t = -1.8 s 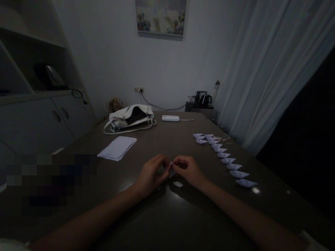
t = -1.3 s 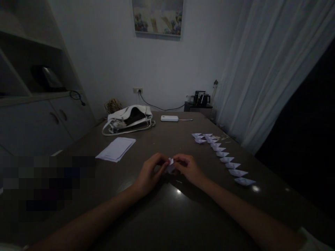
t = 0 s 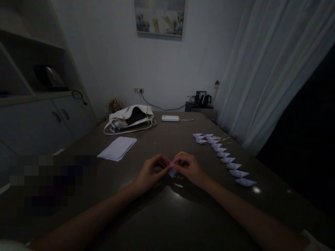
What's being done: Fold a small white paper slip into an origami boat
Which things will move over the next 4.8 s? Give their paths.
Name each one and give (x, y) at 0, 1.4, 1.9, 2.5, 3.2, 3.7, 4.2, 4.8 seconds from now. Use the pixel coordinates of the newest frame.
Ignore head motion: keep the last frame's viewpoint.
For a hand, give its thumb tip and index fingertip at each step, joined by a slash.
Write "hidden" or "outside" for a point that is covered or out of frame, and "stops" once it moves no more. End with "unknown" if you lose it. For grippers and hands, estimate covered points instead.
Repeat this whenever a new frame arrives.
left hand: (172, 167)/(170, 164) (173, 169)/(172, 169) (171, 165)/(171, 166) (171, 165)/(169, 167) (169, 162)/(166, 167) (169, 168)/(166, 173) (168, 172)/(167, 174) (168, 177)/(168, 178)
right hand: (171, 165)/(172, 166) (171, 165)/(173, 165) (173, 165)/(174, 165) (170, 165)/(169, 161) (170, 166)/(172, 172) (172, 168)/(177, 171) (174, 169)/(173, 170) (176, 174)/(176, 173)

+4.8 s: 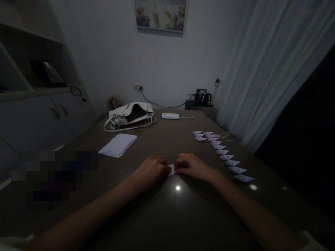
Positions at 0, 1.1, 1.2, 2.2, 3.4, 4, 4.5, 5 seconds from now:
small folded white paper: (172, 169) (171, 170) (171, 169) (172, 169) (174, 172) (176, 181) stops
left hand: (168, 173)/(169, 174) (170, 173)/(169, 174) (170, 172)/(170, 175) (169, 172)/(170, 170) (171, 174)/(172, 178) (172, 184)/(177, 186) (173, 184)/(176, 185) (173, 184)/(176, 182)
right hand: (176, 170)/(176, 169) (177, 168)/(176, 167) (176, 169)/(176, 168) (178, 168)/(176, 168) (180, 169)/(178, 168) (178, 176)/(178, 174) (180, 177)/(178, 177) (177, 185)/(180, 174)

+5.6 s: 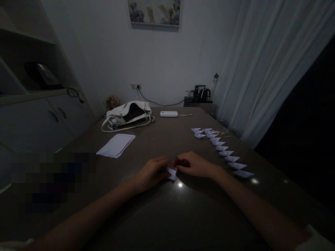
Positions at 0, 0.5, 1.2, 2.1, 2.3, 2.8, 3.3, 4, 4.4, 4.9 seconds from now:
small folded white paper: (172, 174) (170, 168) (171, 162) (171, 160) (171, 161) (170, 161) (169, 161) stops
left hand: (170, 174)/(174, 171) (170, 169)/(170, 161) (171, 160)/(166, 159) (168, 161)/(167, 161) (168, 162)/(166, 161) (168, 159)/(168, 156) (169, 159)/(169, 157) (168, 157)/(168, 156) stops
right hand: (178, 168)/(175, 169) (173, 170)/(169, 162) (174, 163)/(171, 160) (173, 161)/(173, 159) (173, 161)/(175, 162) (172, 161)/(175, 159) (172, 160)/(173, 157) (173, 156)/(173, 160) stops

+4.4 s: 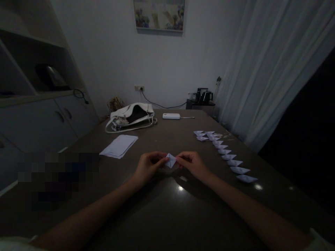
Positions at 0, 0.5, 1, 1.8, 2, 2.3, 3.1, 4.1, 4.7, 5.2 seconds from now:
left hand: (170, 159)/(169, 157) (169, 159)/(169, 157) (171, 161)/(172, 161) (172, 162)/(169, 168) (171, 161)/(167, 167) (171, 160)/(167, 166) (171, 160)/(167, 164) (172, 167)/(176, 154) (172, 165)/(177, 164) (172, 164)/(170, 173)
right hand: (175, 158)/(175, 161) (176, 156)/(175, 161) (174, 159)/(176, 166) (173, 162)/(176, 169) (174, 160)/(175, 167) (175, 159)/(176, 165) (173, 164)/(173, 157) (172, 166)/(171, 159) (173, 164)/(171, 159) (174, 161)/(171, 160)

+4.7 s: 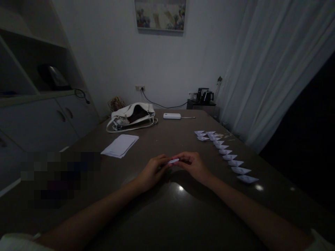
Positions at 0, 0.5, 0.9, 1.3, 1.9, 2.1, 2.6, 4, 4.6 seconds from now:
left hand: (173, 165)/(177, 164) (173, 164)/(171, 173) (173, 164)/(170, 174) (173, 165)/(172, 172) (174, 165)/(170, 175) (175, 166)/(171, 175) (175, 167)/(168, 179) (172, 165)/(165, 177) (171, 164)/(168, 172)
right hand: (174, 164)/(172, 159) (175, 161)/(172, 159) (175, 160)/(172, 162) (175, 161)/(171, 161) (175, 161)/(173, 164) (175, 161)/(174, 165) (173, 165)/(173, 168) (172, 171)/(175, 172) (171, 171)/(173, 176)

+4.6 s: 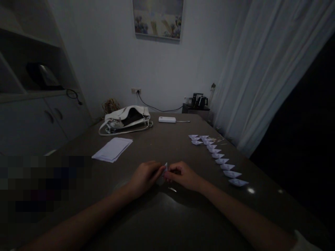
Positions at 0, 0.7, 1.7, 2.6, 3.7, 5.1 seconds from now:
left hand: (164, 168)/(161, 176) (169, 171)/(165, 177) (169, 169)/(166, 167) (169, 172)/(168, 166) (171, 167)/(166, 166) (170, 165)/(167, 163)
right hand: (164, 175)/(166, 181) (167, 166)/(168, 172) (169, 163)/(171, 170) (169, 162)/(169, 167) (168, 164)/(167, 164) (166, 167)/(164, 166)

